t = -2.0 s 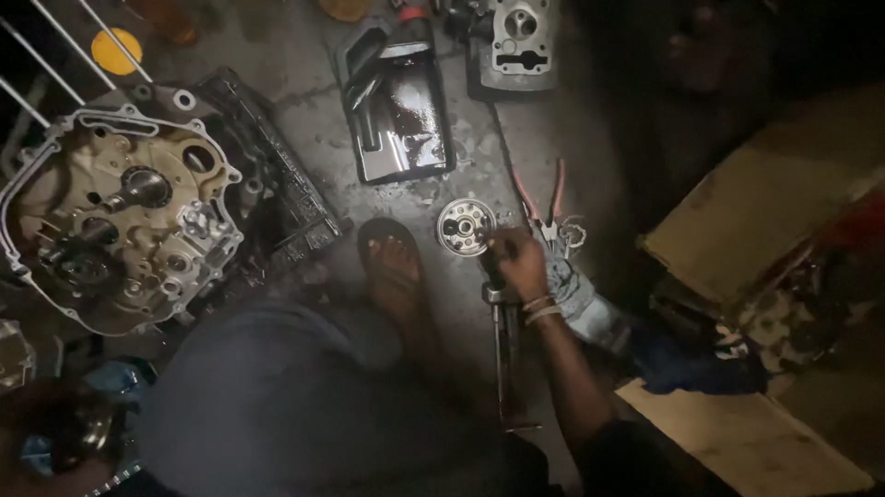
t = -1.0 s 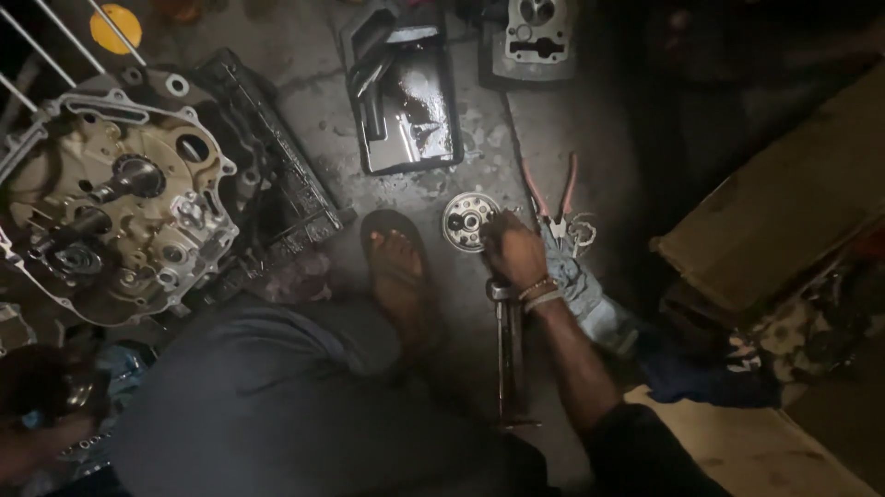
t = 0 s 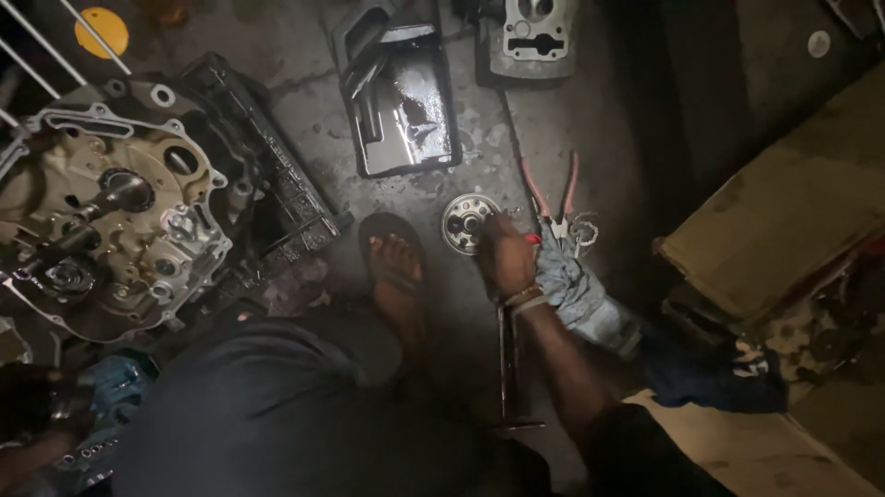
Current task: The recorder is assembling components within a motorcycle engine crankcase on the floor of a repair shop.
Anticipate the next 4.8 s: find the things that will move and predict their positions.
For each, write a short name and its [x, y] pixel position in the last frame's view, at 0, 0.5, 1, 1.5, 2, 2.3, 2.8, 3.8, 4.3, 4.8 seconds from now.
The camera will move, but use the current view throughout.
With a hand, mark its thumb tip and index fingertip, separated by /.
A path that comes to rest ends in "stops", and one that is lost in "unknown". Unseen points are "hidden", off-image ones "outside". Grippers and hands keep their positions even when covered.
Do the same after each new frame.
round metal rotor drum: [39, 402] [51, 374] [77, 361] [89, 336] [89, 338] [89, 341] [87, 337] [77, 340] [68, 347] [59, 351]
left hand: [49, 416]/[43, 380] [81, 407]/[64, 353] [108, 398]/[70, 365] [120, 374]/[99, 332] [119, 373]/[84, 327] [119, 371]/[94, 328] [115, 371]/[91, 338] [108, 373]/[82, 346] [105, 374]/[69, 341] [103, 379]/[78, 349]
right hand: [478, 245]/[478, 236] [462, 254]/[464, 233] [470, 253]/[484, 238] [465, 257]/[463, 249] [462, 252]/[462, 244] [471, 259]/[457, 251] [479, 255]/[458, 247] [485, 223]/[486, 229] [467, 260]/[467, 250] [466, 261]/[457, 248]

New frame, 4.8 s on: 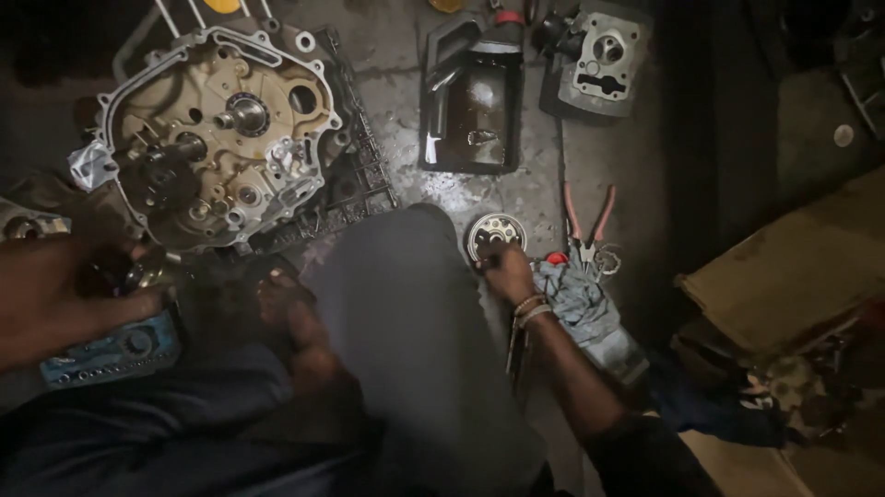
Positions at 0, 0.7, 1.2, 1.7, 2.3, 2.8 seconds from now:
round metal rotor drum: [127, 271] [117, 279] [117, 273] [102, 262] [258, 291] hidden
left hand: [163, 303]/[140, 274] [150, 308]/[116, 275] [142, 302]/[113, 266] [130, 288]/[95, 252] [242, 282]/[287, 259] [374, 290]/[371, 286]
right hand: [487, 265]/[480, 252] [498, 265]/[502, 267] [486, 267]/[479, 257] [491, 238]/[482, 242] [465, 248]/[451, 253] [541, 266]/[531, 265]

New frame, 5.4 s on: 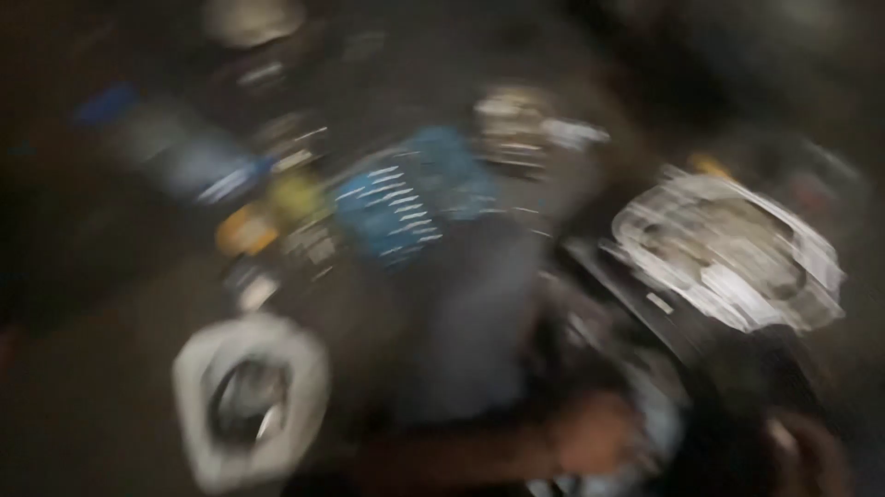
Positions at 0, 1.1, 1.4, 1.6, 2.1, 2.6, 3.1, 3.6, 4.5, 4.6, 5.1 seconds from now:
light blue-grey rag: [653, 421] [708, 368] stops
left hand: [596, 414]/[578, 396] outside outside outside outside outside outside outside outside stops
right hand: [729, 482]/[712, 462] outside outside outside outside outside outside outside outside outside outside

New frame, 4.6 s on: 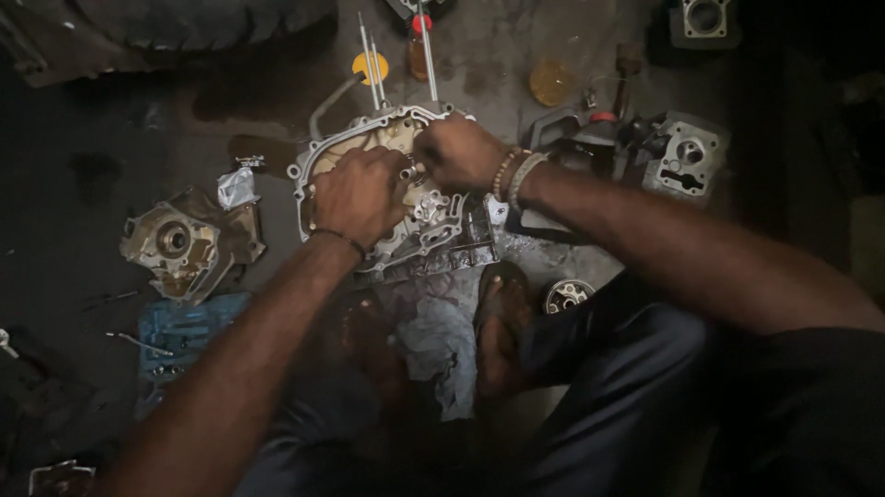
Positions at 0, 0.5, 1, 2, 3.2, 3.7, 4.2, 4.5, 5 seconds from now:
round metal rotor drum: hidden hidden hidden hidden [451, 187] [435, 154] [434, 196] [438, 210] [417, 174]
left hand: [403, 186]/[402, 168] [405, 186]/[402, 167] [403, 185]/[401, 166] [410, 186]/[402, 152] [435, 186]/[430, 157] [417, 183]/[419, 157] [409, 215]/[403, 187] [420, 239]/[411, 209] [395, 173]/[392, 141]
right hand: [427, 162]/[427, 164] [424, 160]/[421, 162] [425, 166]/[422, 158] [428, 170]/[420, 163] [458, 201]/[458, 173] [456, 152]/[443, 132] [451, 227]/[433, 153] [450, 234]/[453, 175] [419, 225]/[439, 143]

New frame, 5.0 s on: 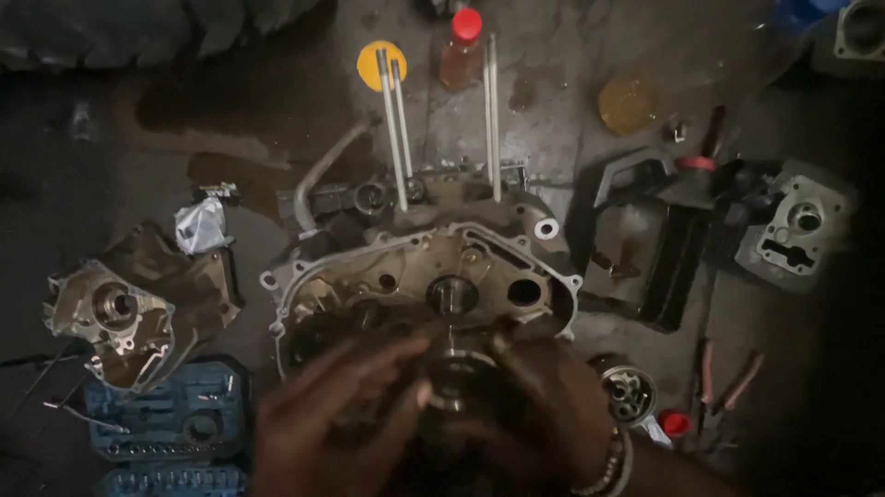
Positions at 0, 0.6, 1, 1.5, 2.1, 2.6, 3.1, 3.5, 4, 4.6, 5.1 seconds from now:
round metal rotor drum: [456, 385] [467, 365] [464, 349] [458, 347] [456, 343] [445, 337] [447, 340] [440, 336] [441, 331] [441, 329] [453, 330]
left hand: [425, 388]/[424, 340] [424, 361]/[444, 327] [423, 342]/[445, 306] [417, 347]/[442, 297] [421, 343]/[435, 306] [420, 342]/[420, 309] [420, 331]/[422, 307] [407, 337]/[409, 313] [399, 338]/[403, 316] [400, 335]/[406, 312] [448, 390]/[430, 338]
right hand: [451, 436]/[492, 342] [468, 398]/[514, 333] [471, 381]/[507, 322] [475, 383]/[508, 320] [471, 384]/[498, 319] [459, 376]/[472, 310] [448, 376]/[476, 319] [453, 374]/[463, 309] [466, 365]/[464, 308] [468, 374]/[457, 300] [705, 368]/[714, 353]

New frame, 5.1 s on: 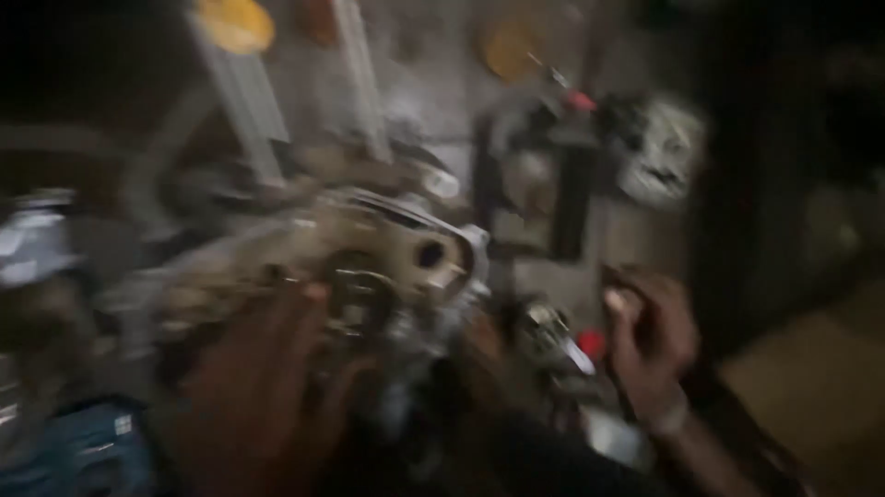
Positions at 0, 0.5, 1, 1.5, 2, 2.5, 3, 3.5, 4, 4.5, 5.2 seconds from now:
round metal rotor drum: [354, 301] [346, 311] [364, 304] [345, 308] [329, 317] [331, 331] [326, 333] [334, 322] [351, 335] [352, 329] [324, 343]
steel hammer: hidden [547, 424] [569, 414] [633, 411] [484, 319] [457, 296] [441, 300] [502, 377] [456, 416] [453, 400] [428, 331]
left hand: [358, 364]/[327, 312] [356, 363]/[316, 304] [374, 359]/[335, 291] [361, 344]/[309, 290] [357, 354]/[288, 301] [359, 352]/[289, 306] [362, 354]/[287, 300] [310, 371]/[296, 306] [313, 333]/[304, 303] [315, 332]/[303, 301] [339, 368]/[286, 303]
right hand: [607, 298]/[613, 282] [563, 415]/[574, 406] [457, 340]/[490, 315] [645, 450]/[645, 418] [514, 380]/[475, 326] [486, 338]/[455, 302] [473, 342]/[433, 296] [583, 388]/[556, 364] [490, 423]/[451, 364] [496, 409]/[452, 344] [473, 380]/[440, 311]

